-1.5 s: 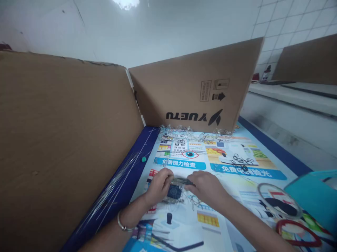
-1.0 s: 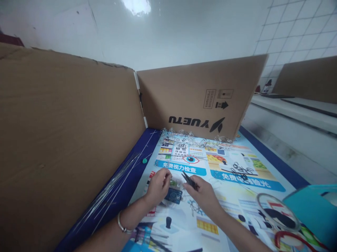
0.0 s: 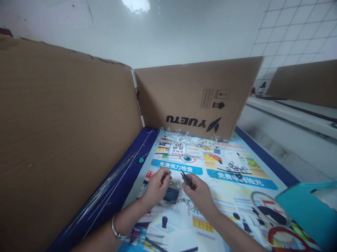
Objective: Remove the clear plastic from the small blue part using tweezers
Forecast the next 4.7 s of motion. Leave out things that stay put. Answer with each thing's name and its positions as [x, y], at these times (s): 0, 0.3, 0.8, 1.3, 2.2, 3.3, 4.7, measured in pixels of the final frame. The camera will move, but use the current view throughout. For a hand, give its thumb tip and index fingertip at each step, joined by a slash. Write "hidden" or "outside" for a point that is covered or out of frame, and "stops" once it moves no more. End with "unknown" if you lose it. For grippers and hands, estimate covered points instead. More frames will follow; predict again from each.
small clear plastic piece: [173, 177] [174, 180] [177, 182] stops
left hand: [168, 177]/[172, 176] [169, 179]/[173, 180] [170, 182]/[173, 184] [169, 180]/[173, 181] [172, 178]/[174, 184] [171, 183]/[176, 184] [170, 177]/[171, 182]
right hand: [184, 184]/[183, 181] [184, 184]/[182, 181] [184, 185]/[181, 183] [184, 183]/[182, 182] [181, 185]/[180, 185] [180, 188]/[181, 191] [181, 190]/[178, 182]

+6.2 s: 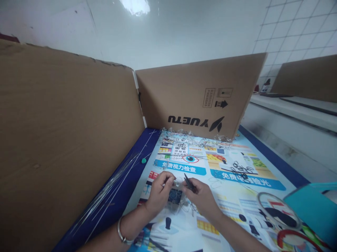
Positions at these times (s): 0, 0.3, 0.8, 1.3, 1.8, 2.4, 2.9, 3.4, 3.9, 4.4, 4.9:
left hand: [172, 178]/[175, 181] [172, 179]/[175, 182] [171, 178]/[174, 181] [172, 179]/[175, 182] [175, 183]/[178, 186] [175, 182]/[179, 184] [171, 179]/[175, 180] [171, 183]/[178, 181] [173, 184]/[179, 183] stops
right hand: [184, 188]/[183, 186] [184, 188]/[183, 186] [185, 188]/[185, 188] [186, 187]/[186, 188] [184, 188]/[187, 191] [184, 187]/[184, 188] [185, 185]/[185, 177] [191, 185]/[191, 182] [192, 188]/[191, 185] [189, 191]/[192, 189] [191, 194]/[193, 190]

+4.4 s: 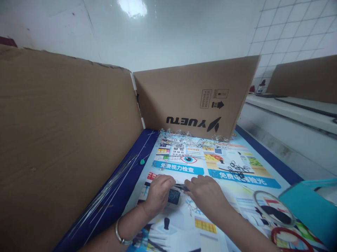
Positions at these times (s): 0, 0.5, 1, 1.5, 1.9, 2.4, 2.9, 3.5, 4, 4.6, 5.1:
black tweezers: [181, 187] [182, 188] [183, 189] [183, 188] [183, 188] [183, 188] [183, 189] [190, 176] [197, 183] [190, 195] [191, 196]
small clear plastic piece: [175, 185] [176, 186] [177, 187] [176, 186] [176, 186] [177, 186] [176, 186] [173, 179] [168, 176] stops
left hand: [170, 185]/[177, 185] [171, 185]/[177, 186] [172, 187]/[177, 188] [172, 186]/[177, 186] [172, 187]/[177, 187] [172, 187]/[177, 187] [172, 186]/[176, 186] [169, 178]/[173, 181] [165, 172]/[168, 176] stops
right hand: [187, 191]/[190, 189] [188, 194]/[190, 190] [188, 195]/[192, 193] [189, 193]/[192, 191] [191, 191]/[193, 192] [198, 191]/[193, 193] [190, 192]/[192, 193] [188, 180]/[188, 173] [196, 189]/[202, 188] [198, 196]/[201, 197] [199, 198]/[202, 200]

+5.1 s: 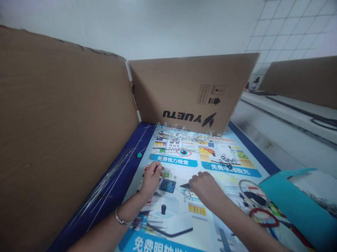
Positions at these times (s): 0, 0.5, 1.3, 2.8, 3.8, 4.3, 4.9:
black tweezers: [185, 185] [192, 180] [181, 183] [186, 191] [184, 169] [179, 173] [181, 176]
small clear plastic piece: [163, 169] [164, 168] [162, 165] [163, 166] [171, 170] [174, 176] [175, 177]
left hand: [161, 166]/[163, 169] [162, 167]/[164, 171] [160, 164]/[162, 167] [162, 165]/[163, 168] [169, 170]/[169, 174] [172, 176]/[172, 178] [174, 178]/[173, 180]
right hand: [193, 187]/[196, 189] [195, 185]/[201, 185] [192, 186]/[190, 190] [194, 193]/[197, 194] [179, 172]/[183, 177] [177, 178]/[183, 183] [179, 182]/[185, 185]

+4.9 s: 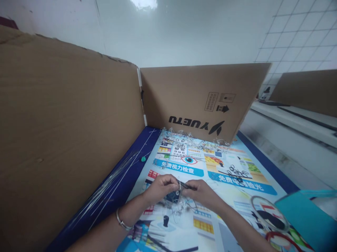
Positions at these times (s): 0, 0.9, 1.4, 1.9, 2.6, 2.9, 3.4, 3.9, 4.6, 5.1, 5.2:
black tweezers: [186, 185] [188, 182] [187, 186] [184, 187] [184, 187] [182, 187] [180, 189] [181, 189] [181, 189] [185, 186] [185, 186]
small clear plastic piece: [180, 185] [179, 184] [175, 180] [174, 181] [174, 182] [174, 183] [173, 185] [174, 185] [173, 185] [177, 182] [176, 182]
left hand: [179, 186]/[178, 189] [177, 183]/[178, 187] [172, 175]/[174, 180] [173, 176]/[174, 182] [173, 177]/[173, 182] [173, 178]/[173, 183] [172, 178]/[173, 183] [172, 180]/[173, 184] [171, 180]/[173, 184] [174, 182]/[178, 184] [174, 183]/[177, 186]
right hand: [184, 192]/[191, 196] [185, 185]/[193, 193] [183, 189]/[188, 192] [183, 190]/[186, 192] [183, 191]/[187, 192] [184, 190]/[188, 191] [188, 190]/[186, 186] [191, 190]/[186, 186] [188, 189]/[187, 188] [184, 190]/[189, 192] [184, 190]/[189, 192]

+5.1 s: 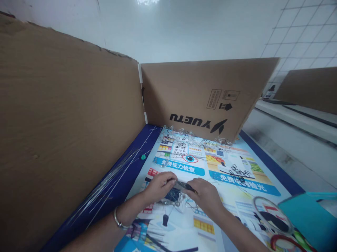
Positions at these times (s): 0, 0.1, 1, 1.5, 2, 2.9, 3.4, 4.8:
left hand: [174, 181]/[178, 183] [174, 182]/[178, 185] [171, 174]/[171, 179] [175, 178]/[175, 182] [175, 179]/[174, 183] [175, 180]/[176, 184] [175, 179]/[176, 183] [176, 183]/[178, 187]
right hand: [185, 190]/[190, 191] [185, 189]/[190, 192] [186, 187]/[186, 182] [185, 190]/[190, 190] [186, 191]/[191, 190] [190, 188]/[191, 189] [190, 188]/[191, 190] [195, 187]/[193, 189]

